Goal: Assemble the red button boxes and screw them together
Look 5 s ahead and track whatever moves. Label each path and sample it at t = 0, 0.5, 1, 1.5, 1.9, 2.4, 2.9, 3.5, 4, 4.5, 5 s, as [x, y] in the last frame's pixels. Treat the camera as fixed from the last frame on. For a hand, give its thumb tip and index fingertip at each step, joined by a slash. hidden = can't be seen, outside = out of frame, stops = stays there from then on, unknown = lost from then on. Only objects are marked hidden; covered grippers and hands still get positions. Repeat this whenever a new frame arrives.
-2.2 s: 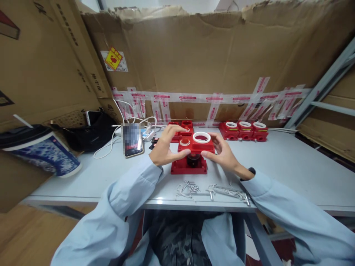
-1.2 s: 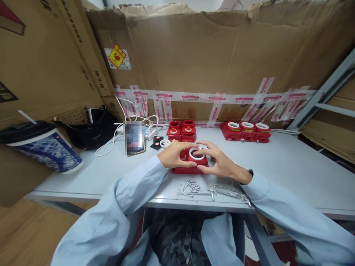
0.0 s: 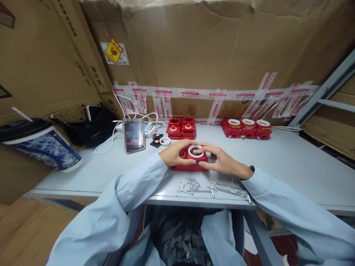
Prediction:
green and yellow screwdriver: [232, 160] [232, 160] [232, 160] [232, 160] [232, 160] [232, 160] [223, 157] [212, 156] [211, 158] [224, 147] [228, 133]
silver screw: hidden hidden hidden hidden hidden hidden hidden hidden [197, 183] [205, 170] [205, 146]
left hand: [195, 164]/[199, 146] [196, 167]/[198, 148] [197, 165]/[198, 149] [198, 165]/[198, 151] [196, 167]/[196, 150] [196, 169]/[192, 153] stops
right hand: [200, 164]/[193, 153] [201, 165]/[193, 155] [199, 162]/[196, 154] [200, 162]/[197, 159] [198, 164]/[198, 158] [213, 152]/[211, 136] [222, 161]/[224, 158] [207, 150]/[211, 152] [206, 152]/[209, 153] [221, 140]/[225, 140] [228, 126]/[231, 129]

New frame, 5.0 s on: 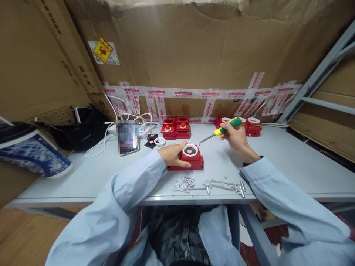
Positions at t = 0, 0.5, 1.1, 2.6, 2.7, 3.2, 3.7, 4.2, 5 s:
green and yellow screwdriver: [221, 131] [218, 133] [217, 135] [201, 131] stops
left hand: [191, 167]/[187, 152] [191, 167]/[187, 151] [191, 167]/[187, 151] [191, 166]/[194, 146] stops
right hand: [221, 124]/[224, 127] [218, 126]/[221, 129] [216, 128]/[219, 131] [197, 121]/[195, 112] [199, 120]/[195, 111] [196, 119]/[194, 113] [193, 123]/[191, 114] [194, 117]/[193, 113] [194, 117]/[199, 116]

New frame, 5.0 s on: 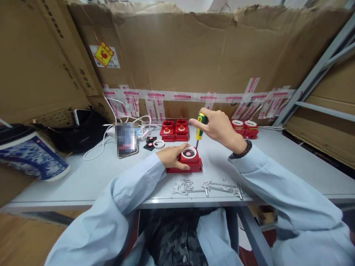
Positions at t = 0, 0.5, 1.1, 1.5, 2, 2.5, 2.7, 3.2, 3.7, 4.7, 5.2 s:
green and yellow screwdriver: [200, 132] [199, 133] [198, 133] [199, 134] [199, 133] [198, 133] [199, 133] [197, 133] [199, 133] [201, 156] [201, 155]
right hand: [193, 120]/[198, 119] [196, 126]/[193, 114] [198, 128]/[192, 117] [194, 124]/[194, 117] [193, 121]/[197, 118] [193, 125]/[198, 120] [194, 127]/[191, 116] [193, 123]/[198, 122] [192, 128]/[199, 122] [195, 148]/[202, 142] [196, 147]/[203, 140]

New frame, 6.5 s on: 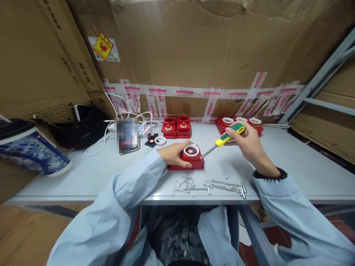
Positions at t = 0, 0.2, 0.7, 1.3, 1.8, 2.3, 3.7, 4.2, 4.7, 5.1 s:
green and yellow screwdriver: [222, 140] [223, 140] [223, 142] [211, 143] [208, 142] stops
right hand: [225, 128]/[231, 128] [226, 128]/[232, 128] [227, 132]/[232, 130] [205, 135]/[210, 125] [202, 130]/[206, 126] [203, 125]/[201, 122] [201, 127]/[205, 128] [204, 130]/[206, 124] [202, 133]/[197, 125] [202, 131]/[202, 127]

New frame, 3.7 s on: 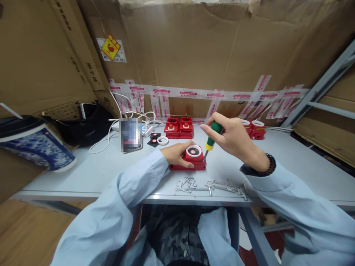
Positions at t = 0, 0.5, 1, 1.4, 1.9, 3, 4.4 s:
left hand: [193, 168]/[197, 150] [192, 168]/[197, 149] [192, 168]/[197, 150] [193, 168]/[197, 150] [200, 167]/[202, 145] [209, 146]/[206, 145] [192, 169]/[202, 148]
right hand: [204, 128]/[208, 130] [207, 131]/[209, 126] [205, 134]/[200, 127] [205, 132]/[205, 128] [198, 131]/[210, 131] [203, 131]/[200, 122] [205, 123]/[213, 126]

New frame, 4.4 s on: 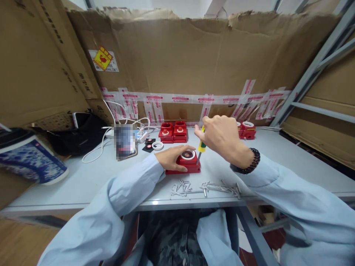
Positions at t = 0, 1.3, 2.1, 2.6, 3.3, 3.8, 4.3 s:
red button box base: [184, 170] [187, 165] [189, 166] stops
green and yellow screwdriver: [202, 144] [199, 152] [190, 160] [196, 142] stops
silver screw: hidden hidden [180, 181] [174, 157] [176, 152] stops
left hand: [187, 172]/[196, 150] [181, 170]/[182, 148] [182, 170]/[183, 153] stops
right hand: [197, 126]/[205, 129] [200, 130]/[206, 139] [190, 143]/[194, 149] [206, 125]/[206, 133] [204, 128]/[204, 133] stops

